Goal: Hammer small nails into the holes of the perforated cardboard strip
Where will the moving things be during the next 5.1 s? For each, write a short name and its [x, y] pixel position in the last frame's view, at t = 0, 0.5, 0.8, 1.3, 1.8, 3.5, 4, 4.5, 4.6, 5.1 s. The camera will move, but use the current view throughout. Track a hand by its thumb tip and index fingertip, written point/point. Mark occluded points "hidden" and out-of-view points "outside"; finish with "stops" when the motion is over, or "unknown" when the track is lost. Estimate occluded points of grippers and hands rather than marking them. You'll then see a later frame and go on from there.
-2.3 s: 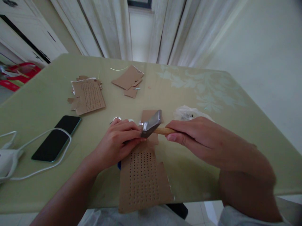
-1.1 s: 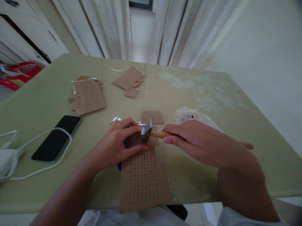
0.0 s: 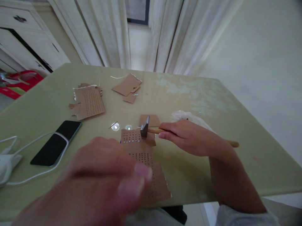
hammer with wooden handle: [159, 131] [159, 131] [159, 131] [159, 131] [159, 131] hidden hidden hidden [167, 134] [159, 117]
small nail: hidden hidden hidden hidden hidden [112, 125] [110, 125] [110, 124] [110, 124] [109, 118]

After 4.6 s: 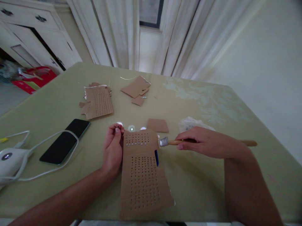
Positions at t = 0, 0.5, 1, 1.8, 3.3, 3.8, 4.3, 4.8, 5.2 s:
hammer with wooden handle: [176, 143] [168, 123] [166, 124] [166, 124] [174, 136] [169, 141] [166, 143] [163, 141] [166, 122]
small nail: [118, 126] [119, 121] [140, 131] [147, 139] [149, 141] hidden hidden hidden hidden
left hand: [121, 126]/[121, 128] [119, 120]/[120, 114] [138, 131]/[140, 132] [145, 138]/[147, 139] [147, 140]/[148, 143] [144, 140]/[149, 142] [150, 152]/[151, 137] [150, 151]/[150, 135] [139, 133]/[137, 116]
right hand: [175, 146]/[177, 150] [167, 124]/[172, 132] [165, 126]/[167, 134] [164, 126]/[167, 134] [170, 141]/[177, 151] [168, 144]/[176, 155] [166, 145]/[171, 154] [161, 144]/[166, 152] [163, 126]/[168, 136]

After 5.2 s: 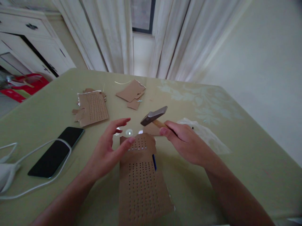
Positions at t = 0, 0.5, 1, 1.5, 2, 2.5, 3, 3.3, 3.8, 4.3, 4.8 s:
hammer with wooden handle: [161, 125] [165, 127] [163, 130] [161, 132] hidden hidden hidden [153, 122] stops
perforated cardboard strip: [142, 177] [141, 176] [143, 178] [143, 176] [148, 168] [151, 171] [154, 170] [153, 171] [156, 162] [154, 168] [155, 169]
small nail: hidden hidden hidden hidden [126, 143] [127, 148] [131, 153] [128, 156] [133, 142] [133, 149] [108, 155]
left hand: [134, 138]/[132, 121] [128, 129]/[139, 133] [138, 139]/[141, 139] [131, 134]/[135, 143] [109, 133]/[131, 137] [128, 143]/[132, 146] [127, 147]/[131, 151] [126, 150]/[128, 157] [122, 142]/[124, 127] [131, 148]/[132, 149] [103, 154]/[105, 157]
right hand: [159, 129]/[164, 139] [162, 128]/[165, 131] [160, 133]/[162, 133] [161, 134]/[162, 135] [147, 141]/[146, 139] [147, 140]/[144, 136] [146, 143]/[146, 140] [144, 145]/[144, 143] [149, 138]/[151, 138] [144, 145]/[146, 146] [149, 140]/[150, 143]

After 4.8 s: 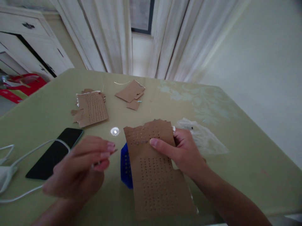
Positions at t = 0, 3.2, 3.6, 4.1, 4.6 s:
perforated cardboard strip: [156, 169] [156, 150] [155, 168] [151, 172] [150, 176]
small bunch of nails: hidden [148, 128] [143, 137] [137, 147] [135, 157]
left hand: [104, 154]/[106, 157] [135, 189]/[118, 181] [127, 141]/[132, 133] [134, 144]/[131, 155] [132, 154]/[125, 164]
right hand: [150, 141]/[151, 143] [155, 127]/[153, 126] [153, 136]/[149, 135] [147, 145]/[145, 140] [145, 153]/[145, 146]

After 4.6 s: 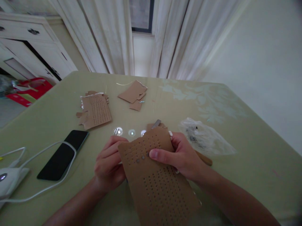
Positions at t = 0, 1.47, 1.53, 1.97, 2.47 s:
perforated cardboard strip: [156, 179] [156, 182] [155, 176] [160, 171] [159, 170]
small bunch of nails: [141, 159] hidden hidden [113, 131] [115, 133]
right hand: [150, 156]/[150, 148] [150, 150]/[150, 152] [151, 148]/[153, 150] [155, 141]/[156, 141] [155, 140]/[154, 140]

